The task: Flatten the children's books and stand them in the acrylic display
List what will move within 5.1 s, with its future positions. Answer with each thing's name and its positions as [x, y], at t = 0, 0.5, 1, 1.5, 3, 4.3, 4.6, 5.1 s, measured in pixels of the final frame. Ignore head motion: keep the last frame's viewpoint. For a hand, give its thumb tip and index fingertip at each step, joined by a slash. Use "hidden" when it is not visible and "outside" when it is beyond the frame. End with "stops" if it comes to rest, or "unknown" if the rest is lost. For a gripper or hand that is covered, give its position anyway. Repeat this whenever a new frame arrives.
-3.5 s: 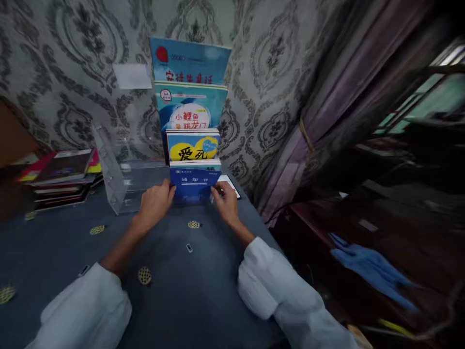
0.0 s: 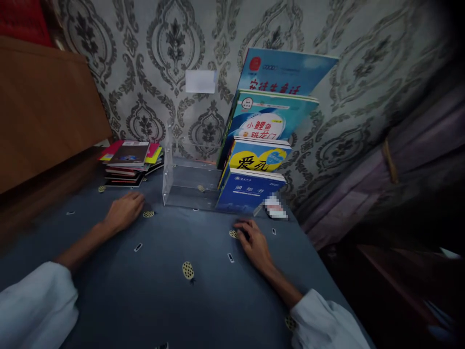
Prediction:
dark blue illustrated children's book with brown back cover: [129, 153] [132, 153] [131, 153] [132, 209] [220, 271] [230, 269] stops
left hand: [142, 202]/[144, 204] [134, 167]/[138, 157] [126, 166]/[135, 160] [127, 231]/[138, 221] [219, 239]/[220, 225] [216, 231]/[215, 220] [214, 229]/[213, 218] [165, 220]/[166, 210]

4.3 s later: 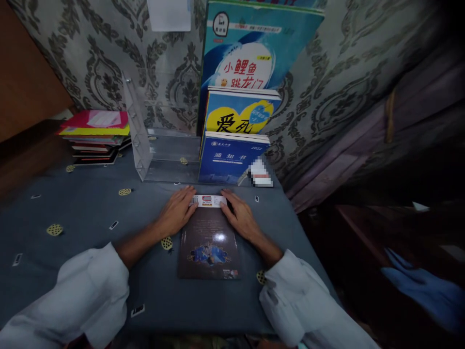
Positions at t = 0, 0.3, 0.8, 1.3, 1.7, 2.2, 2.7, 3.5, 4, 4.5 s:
dark blue illustrated children's book with brown back cover: [209, 237] [208, 236] [208, 236] [208, 236] [207, 238] [210, 234] [209, 224] [208, 223] [209, 222] [209, 226]
left hand: [196, 202]/[197, 192] [195, 201]/[195, 191] [144, 196]/[145, 186] [152, 199]/[155, 191] [216, 219]/[223, 209] [220, 290]/[238, 249] [220, 236]/[224, 210] [224, 238]/[235, 227] [227, 275]/[244, 263] [221, 266]/[241, 262]
right hand: [221, 203]/[217, 192] [223, 202]/[220, 194] [223, 202]/[220, 194] [232, 204]/[226, 193] [234, 204]/[228, 192] [234, 204]/[227, 193] [233, 204]/[227, 193] [233, 203]/[227, 192] [230, 206]/[221, 199] [191, 206]/[183, 196]

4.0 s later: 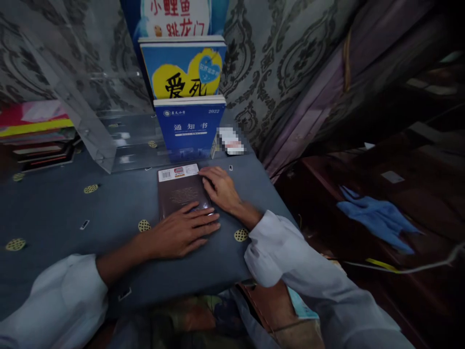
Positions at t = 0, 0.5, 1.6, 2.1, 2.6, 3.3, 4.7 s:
dark blue illustrated children's book with brown back cover: [185, 199] [186, 203] [182, 200] [180, 203] [182, 217] [185, 245] [185, 205]
left hand: [206, 241]/[221, 228] [200, 235]/[219, 227] [158, 176]/[175, 179] [177, 192]/[184, 187] [185, 214]/[192, 198] [175, 237]/[191, 227] [164, 185]/[167, 171]
right hand: [203, 179]/[193, 175] [165, 189]/[156, 180] [169, 259]/[154, 247] [196, 237]/[187, 211] [194, 280]/[190, 237] [210, 281]/[194, 256] [170, 194]/[160, 169]

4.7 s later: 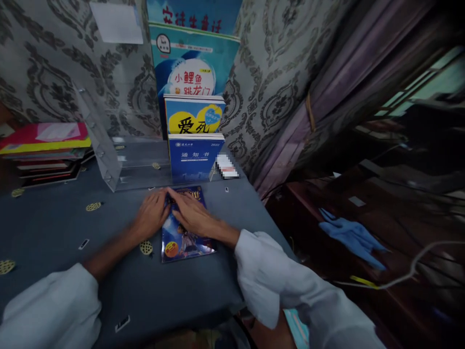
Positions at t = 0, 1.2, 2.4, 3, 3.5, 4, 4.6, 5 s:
left hand: [167, 203]/[170, 191] [205, 249]/[217, 233] [165, 197]/[171, 194] [186, 197]/[192, 193] [194, 195]/[200, 189] [195, 196]/[202, 190] stops
right hand: [173, 212]/[165, 189] [200, 184]/[193, 179] [207, 186]/[200, 182] [205, 186]/[199, 183] [204, 184]/[199, 179] [207, 194]/[199, 192] [211, 215]/[202, 214] [217, 245]/[207, 240]

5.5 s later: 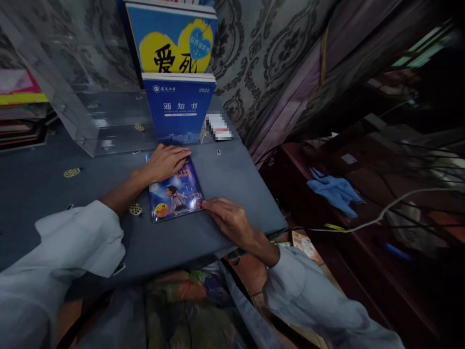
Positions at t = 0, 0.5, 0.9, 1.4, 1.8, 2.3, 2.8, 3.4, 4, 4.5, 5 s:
dark blue illustrated children's book with brown back cover: [174, 186] [166, 184] [165, 182] [163, 181] [162, 182] [162, 182] [159, 184] [159, 183] [166, 189] [177, 189] [180, 192]
left hand: [185, 160]/[192, 154] [158, 161]/[152, 163] [156, 169]/[155, 161] [185, 173]/[190, 160] [188, 171]/[194, 161] [192, 184]/[198, 176] [191, 213]/[203, 199] [184, 217]/[194, 205] [153, 217]/[159, 201] [160, 182]/[160, 172] [159, 170]/[158, 159]
right hand: [207, 209]/[195, 207] [202, 172]/[192, 173] [200, 163]/[186, 162] [204, 164]/[192, 154] [204, 165]/[194, 153] [206, 174]/[193, 164] [210, 193]/[193, 186] [194, 178]/[185, 169] [198, 194]/[194, 182] [200, 199]/[199, 196] [171, 168]/[169, 155]

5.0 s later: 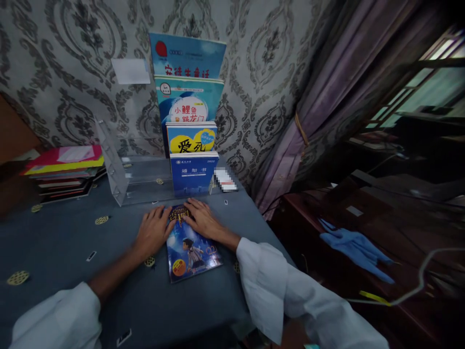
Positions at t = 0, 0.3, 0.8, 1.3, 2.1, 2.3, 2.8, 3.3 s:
dark blue illustrated children's book with brown back cover: [190, 241] [191, 240] [190, 242] [191, 236] [194, 227] [194, 223] [197, 174] [194, 168]
left hand: [173, 219]/[172, 208] [173, 220]/[172, 208] [171, 207]/[174, 207] [178, 201]/[179, 203] [179, 234]/[176, 215] [178, 232]/[175, 213] [182, 185]/[176, 172] [182, 175]/[177, 166]
right hand: [183, 217]/[183, 205] [192, 225]/[191, 208] [194, 230]/[195, 212] [202, 220]/[207, 205] [216, 238]/[215, 236] [214, 232]/[215, 233] [213, 185]/[211, 182] [209, 172]/[209, 172]

